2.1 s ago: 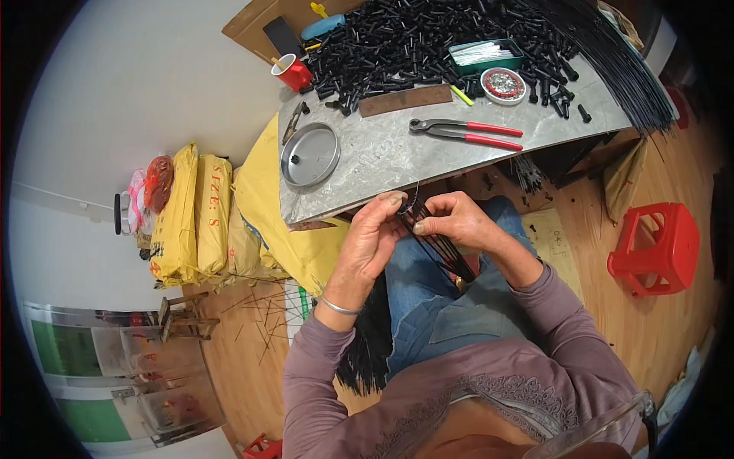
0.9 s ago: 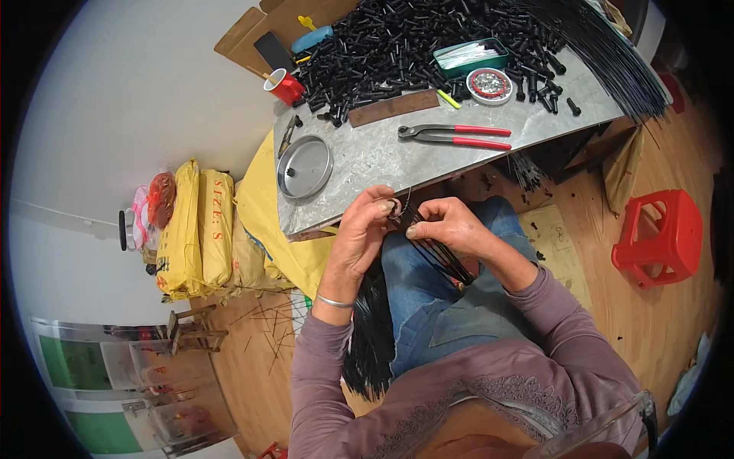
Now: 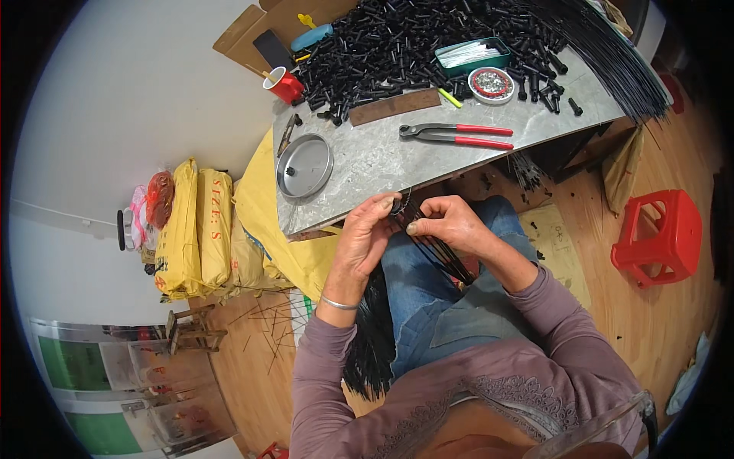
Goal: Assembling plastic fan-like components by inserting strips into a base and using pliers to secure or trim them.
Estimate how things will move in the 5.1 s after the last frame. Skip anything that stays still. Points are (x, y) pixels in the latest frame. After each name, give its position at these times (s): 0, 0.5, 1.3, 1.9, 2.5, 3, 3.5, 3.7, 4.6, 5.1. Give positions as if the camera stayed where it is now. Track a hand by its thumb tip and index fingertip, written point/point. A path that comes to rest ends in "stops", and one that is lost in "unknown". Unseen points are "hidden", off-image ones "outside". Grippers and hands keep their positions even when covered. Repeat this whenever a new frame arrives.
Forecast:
black rib assembly with wired hub: (432, 246) (438, 243) (434, 245) (441, 249) (442, 253) (439, 247) (429, 244) (439, 234) (433, 205) (438, 198)
left hand: (386, 203)/(395, 197) (390, 202)/(397, 194) (400, 207)/(397, 191) (408, 213)/(411, 195) (410, 209)/(425, 198) (410, 194)/(406, 182) (401, 198)/(398, 189) (407, 187)/(405, 176) (407, 194)/(406, 188) (413, 190)/(407, 195)
right hand: (410, 230)/(418, 232) (414, 229)/(423, 232) (411, 220)/(421, 229) (423, 218)/(430, 230) (425, 229)/(438, 235) (414, 214)/(435, 225) (466, 161)/(468, 162) (542, 76)/(554, 67) outside outside

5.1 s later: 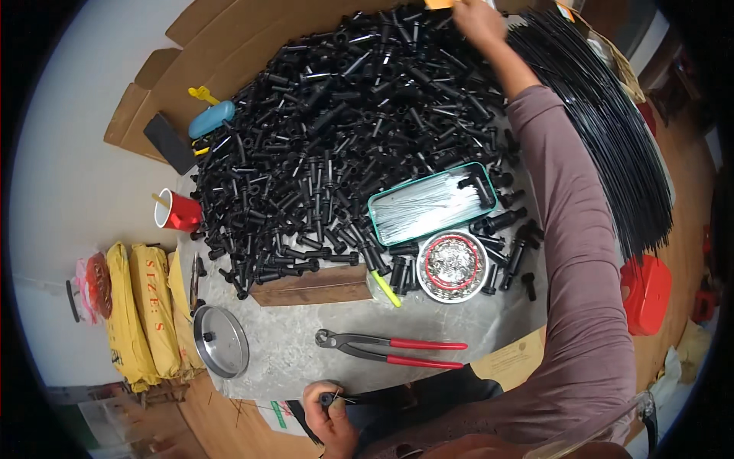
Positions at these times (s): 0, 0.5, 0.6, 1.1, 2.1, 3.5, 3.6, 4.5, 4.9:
red-handled pliers: (388, 350) (388, 350) (388, 350) (388, 350) (388, 350) (388, 350) (388, 350) (350, 450) (356, 443)
black rib assembly with wired hub: (367, 399) (364, 400) (364, 398) (365, 411) outside outside outside outside outside
left hand: (339, 398)/(334, 392) (338, 389)/(333, 385) (336, 384)/(332, 379) (339, 389)/(340, 386) outside/(308, 456) outside (265, 458)/(305, 458) (271, 452)/(315, 443) (269, 451)/(314, 444)
right hand: (450, 2)/(449, 6) (356, 27)/(380, 26) (332, 50)/(351, 39) (376, 142)/(371, 119) (324, 456)/(327, 450) (349, 395)/(356, 386) (359, 380)/(366, 373) (369, 446)/outside (376, 440)/(360, 455)

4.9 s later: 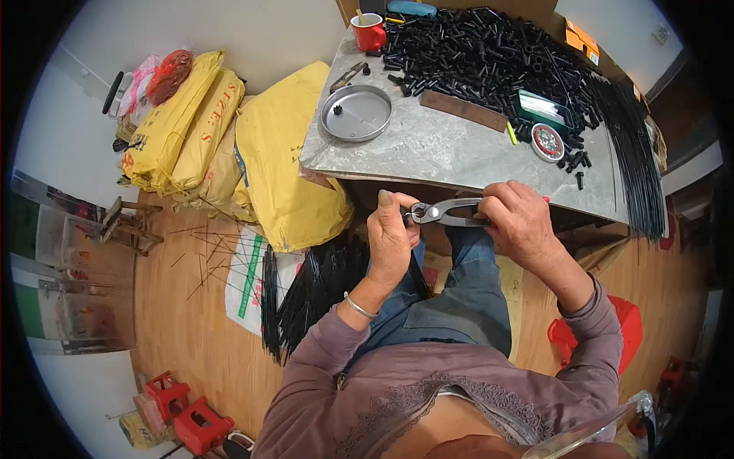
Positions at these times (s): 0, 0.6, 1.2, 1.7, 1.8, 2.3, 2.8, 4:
red-handled pliers: (477, 212) (478, 256) (496, 279) (484, 275) (484, 271) (477, 264) (465, 284) (548, 139)
black rib assembly with wired hub: (411, 243) (420, 246) (419, 257) (417, 266) (419, 271) (422, 267) (429, 266) (435, 265)
left hand: (382, 194)/(423, 214) (410, 202)/(431, 224) (421, 214)/(442, 232) (400, 216)/(427, 240) (403, 213)/(428, 241) (408, 207)/(436, 239) (407, 212)/(429, 235) (407, 203)/(432, 229)
right hand: (491, 219)/(491, 209) (486, 269)/(489, 262) (503, 301)/(505, 295) (492, 296)/(494, 295) (496, 302)/(495, 289) (473, 278)/(464, 282) (452, 282)/(460, 302) (543, 143)/(550, 142)

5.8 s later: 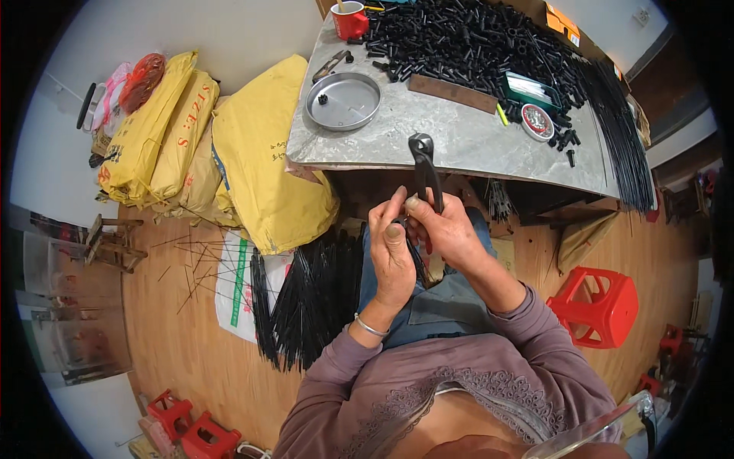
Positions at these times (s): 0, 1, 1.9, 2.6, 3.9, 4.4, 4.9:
red-handled pliers: (430, 195) (434, 202) (468, 264) (485, 252) (475, 127) stops
black rib assembly with wired hub: (415, 252) (421, 252) (415, 261) (429, 266) (314, 291) hidden hidden
left hand: (396, 223)/(403, 193) (405, 220)/(409, 190) (381, 198)/(426, 225) (395, 198)/(432, 227) (312, 245)/(311, 251) (318, 265)/(318, 266) (312, 256)/(309, 262)
right hand: (411, 199)/(413, 217) (412, 208)/(411, 217) (456, 272)/(439, 277) (476, 265)/(481, 258) (517, 272)/(516, 270) (451, 199)/(466, 189) (517, 349)/(522, 343)

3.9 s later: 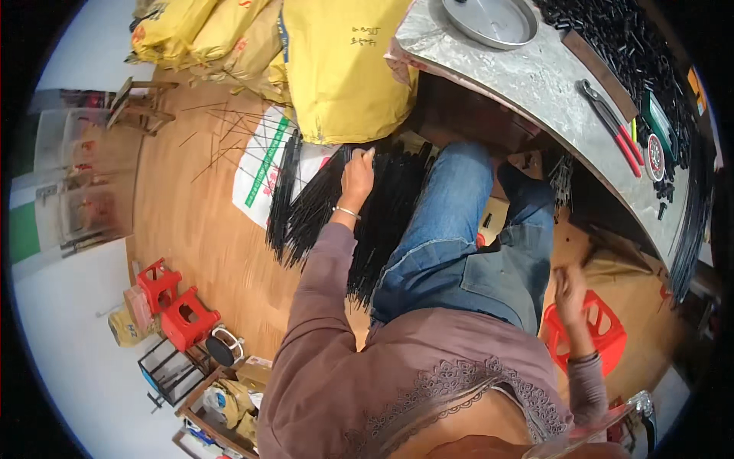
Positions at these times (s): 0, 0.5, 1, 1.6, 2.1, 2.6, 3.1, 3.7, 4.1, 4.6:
left hand: (370, 150)/(365, 155) (365, 171)/(363, 172) (360, 158)/(353, 164) (369, 152)/(352, 143) (350, 171)/(341, 165) (373, 160)/(365, 153) (367, 174)/(360, 168) (479, 162)/(477, 157) unknown
right hand: (561, 275)/(561, 273) (535, 167)/(550, 164) (514, 339)/(520, 335) (543, 331)/(538, 332) (683, 210)/(688, 218) (691, 213)/(692, 217) (690, 203)/(692, 211) unknown

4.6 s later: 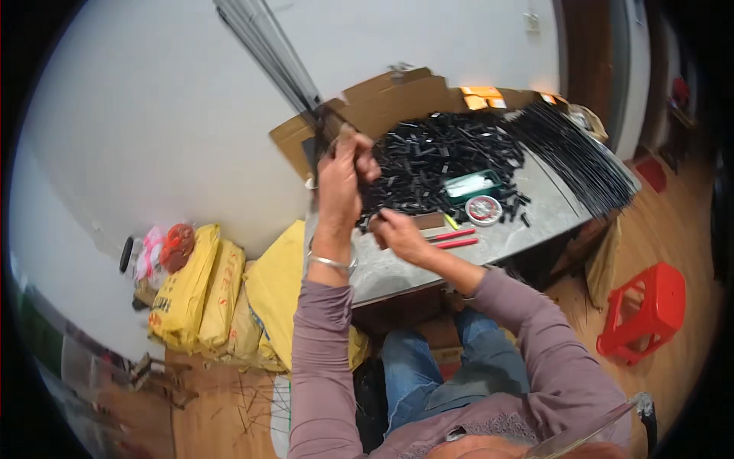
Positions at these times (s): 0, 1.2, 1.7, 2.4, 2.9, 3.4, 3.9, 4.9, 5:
bunch of loose black ribs: (335, 143) (374, 196) (372, 218) (385, 201) (371, 203) (357, 214) (328, 226) (351, 210) (353, 208)
left hand: (346, 130)/(364, 148) (354, 144)/(376, 155) (346, 166)/(373, 173) (365, 170)/(383, 171) (357, 181)/(372, 178) (347, 191)/(361, 188) (303, 197)/(320, 194) (354, 193)/(360, 183) (359, 196)/(366, 185)
right hand: (372, 223)/(372, 230) (566, 158)/(569, 159) (564, 154)/(565, 153) (448, 197)/(450, 199) (414, 228)/(413, 237) (414, 202)/(413, 210) (431, 146)/(431, 157) (441, 249)/(441, 236) (449, 249)/(450, 237)

